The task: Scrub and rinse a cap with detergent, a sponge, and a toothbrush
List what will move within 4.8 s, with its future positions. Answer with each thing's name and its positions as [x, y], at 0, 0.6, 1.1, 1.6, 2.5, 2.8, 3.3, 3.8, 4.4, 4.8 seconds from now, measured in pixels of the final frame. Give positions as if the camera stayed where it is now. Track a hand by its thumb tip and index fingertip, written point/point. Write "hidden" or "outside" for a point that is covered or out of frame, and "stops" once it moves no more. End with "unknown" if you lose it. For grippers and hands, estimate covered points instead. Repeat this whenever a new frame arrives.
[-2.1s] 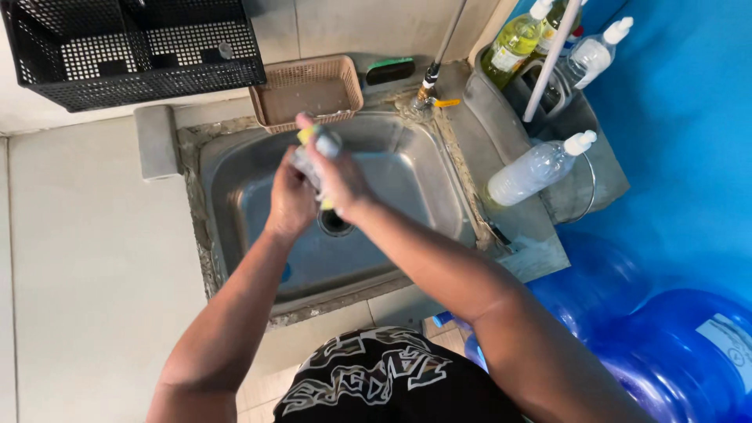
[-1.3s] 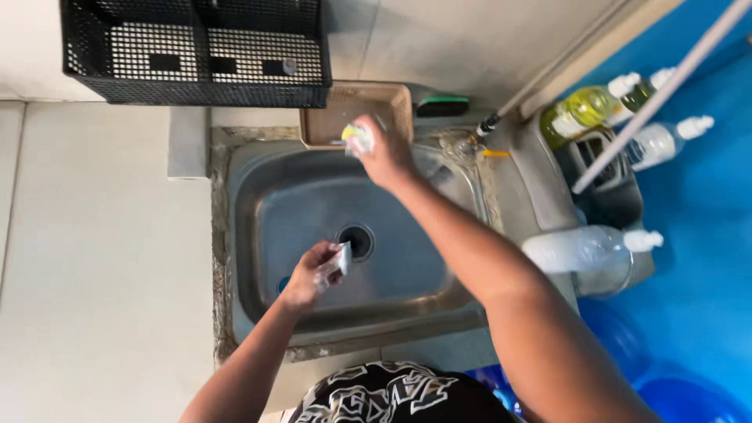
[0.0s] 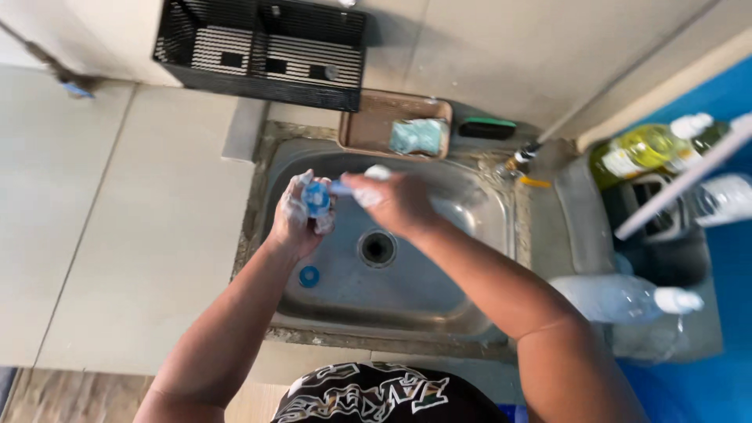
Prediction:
blue toothbrush: [341, 188] [354, 232] [358, 226] [376, 235] [411, 233] [397, 253] [364, 249] [328, 246] [387, 243] [406, 223]
blue bottle cap: [315, 199] [338, 229] [357, 220] [363, 227] [379, 249] [372, 244] [327, 268] [301, 266] [371, 236] [375, 235]
left hand: [306, 171]/[329, 186] [349, 211]/[351, 229] [362, 199]/[369, 217] [362, 202]/[380, 218] [394, 276]/[395, 243] [391, 273]/[391, 222] [343, 281]/[347, 240] [287, 227]/[303, 255] [360, 210]/[381, 212] [373, 219]/[372, 221]
right hand: [364, 190]/[353, 181] [361, 235]/[362, 234] [366, 229]/[366, 233] [373, 248]/[374, 252] [422, 244]/[426, 244] [400, 272]/[402, 269] [369, 250]/[374, 251] [333, 261]/[336, 265] [393, 244]/[397, 255] [404, 238]/[409, 247]

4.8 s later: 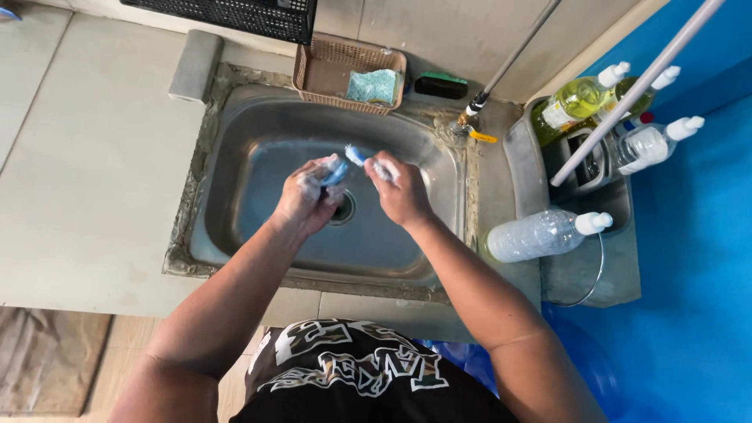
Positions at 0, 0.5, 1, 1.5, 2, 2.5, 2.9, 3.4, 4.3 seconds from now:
blue toothbrush: [363, 160] [351, 173] [319, 179] [298, 188] [336, 189] [385, 177] [373, 184] [354, 184] [316, 188]
blue bottle cap: [334, 175] [331, 179] [315, 178] [306, 175] [322, 201] [354, 188] [358, 187] [347, 175] [306, 167]
left hand: [332, 159]/[332, 161] [328, 161]/[329, 163] [312, 170]/[322, 166] [309, 158]/[312, 158] [325, 174]/[342, 190] [358, 165]/[376, 184] [359, 159]/[372, 178] [340, 150]/[358, 160] [300, 148]/[325, 153]
right hand: [360, 174]/[365, 184] [355, 179]/[358, 187] [323, 186]/[326, 196] [305, 192]/[311, 201] [348, 189]/[350, 191] [390, 189]/[395, 192] [381, 195]/[390, 189] [354, 198]/[360, 193] [311, 192]/[318, 191]

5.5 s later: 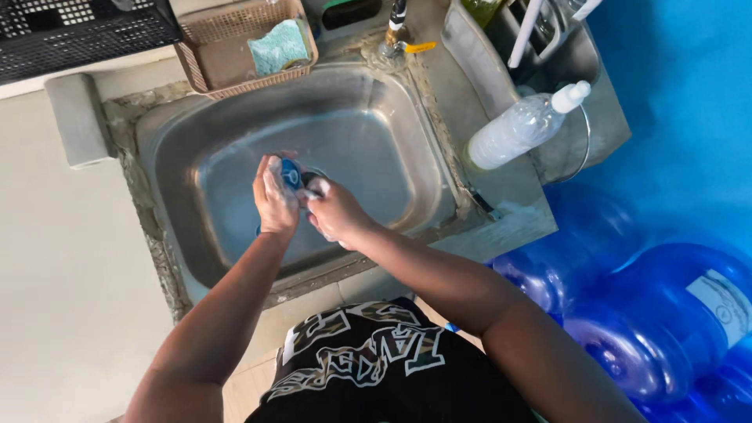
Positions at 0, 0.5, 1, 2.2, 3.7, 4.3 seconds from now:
blue toothbrush: [304, 192] [319, 166] [264, 73] [236, 84] [310, 162] [291, 152]
blue bottle cap: [290, 175] [307, 175] [275, 186] hidden [306, 179] [278, 148]
blue bottle cap: [265, 235] [265, 235] hidden hidden [299, 194] hidden
left hand: [271, 161]/[293, 159] [292, 156]/[315, 158] [254, 161]/[277, 169] [281, 225]/[260, 213] [311, 148]/[320, 174] [268, 131]/[290, 142]
right hand: [305, 200]/[303, 195] [329, 167]/[333, 167] [288, 77]/[277, 66] [279, 93]/[276, 82] [318, 155]/[322, 157] [310, 167]/[307, 168]

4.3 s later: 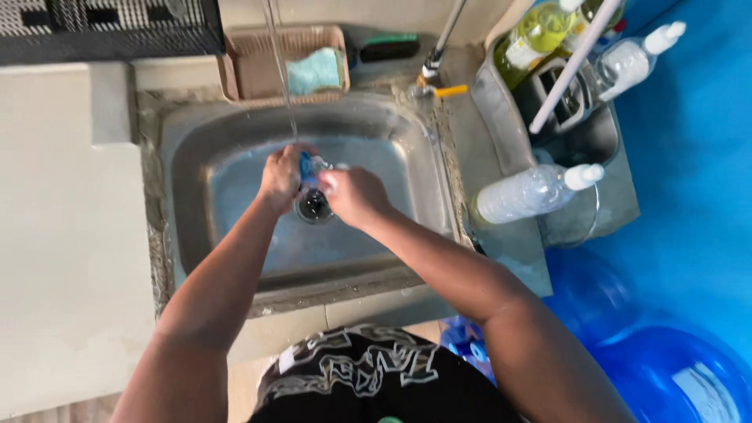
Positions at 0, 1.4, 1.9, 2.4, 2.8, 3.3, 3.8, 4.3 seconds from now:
blue toothbrush: [317, 174] [296, 177] [294, 193] [323, 179] [331, 183] [334, 167] [326, 180] [315, 191]
blue bottle cap: [305, 167] [280, 179] [291, 177] [309, 185] [319, 194] [310, 165] [316, 174] [310, 183]
blue bottle cap: hidden hidden hidden hidden hidden [310, 182] [300, 195] hidden
left hand: [299, 150]/[317, 163] [268, 151]/[293, 163] [287, 152]/[309, 164] [307, 163]/[324, 174] [314, 171]/[329, 179] [307, 133]/[321, 153] [312, 144]/[318, 164] [295, 147]/[316, 173]
right hand: [333, 190]/[329, 190] [312, 189]/[307, 188] [317, 199]/[312, 201] [339, 193]/[337, 192] [339, 192]/[335, 194] [340, 176]/[337, 172] [332, 187]/[338, 187] [318, 198]/[325, 200]

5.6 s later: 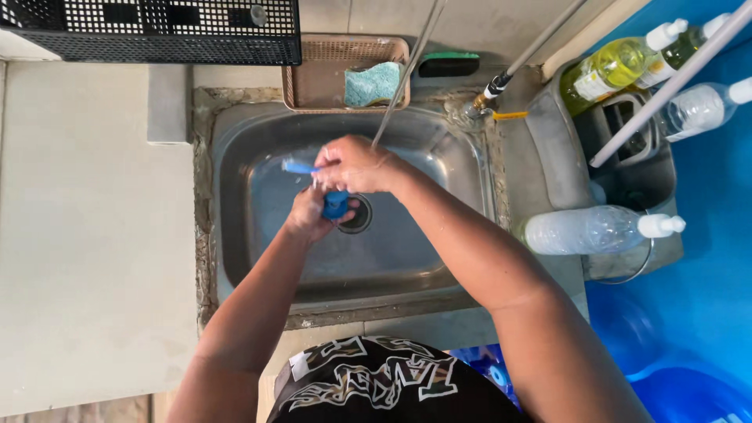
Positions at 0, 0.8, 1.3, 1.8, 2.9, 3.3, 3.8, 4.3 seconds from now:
blue toothbrush: [305, 168] [347, 128] [325, 82] stops
blue bottle cap: [336, 202] [372, 182] [360, 181] [347, 178] [344, 174] [367, 167] [435, 247] [426, 249]
blue bottle cap: hidden hidden hidden hidden [335, 206] [364, 190] [359, 179] [363, 174]
left hand: [336, 181]/[341, 181] [370, 163]/[382, 162] [354, 157]/[367, 165] [342, 156]/[353, 166] [339, 183]/[337, 188] [359, 176]/[366, 171] [358, 169]/[365, 166] [371, 169]/[368, 155]
right hand: [317, 176]/[321, 174] [357, 129]/[357, 131] [353, 148]/[349, 158] [334, 140]/[339, 158] [345, 165]/[339, 158] [358, 170]/[353, 154] [433, 245]/[433, 235] [425, 253]/[423, 241]

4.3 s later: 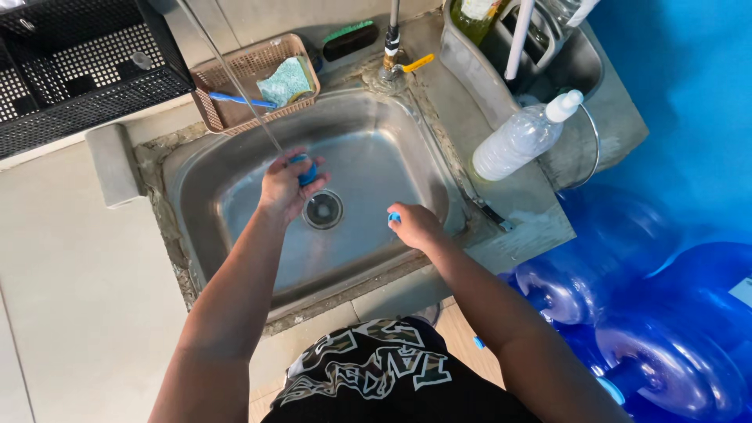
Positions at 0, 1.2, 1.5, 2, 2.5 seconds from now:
blue bottle cap: [304, 170] [304, 175] [321, 180] [335, 166] [296, 164]
left hand: [308, 162]/[303, 152] [308, 188]/[302, 156] [333, 193]/[318, 152] [355, 177]/[336, 143] [308, 172]/[293, 146]

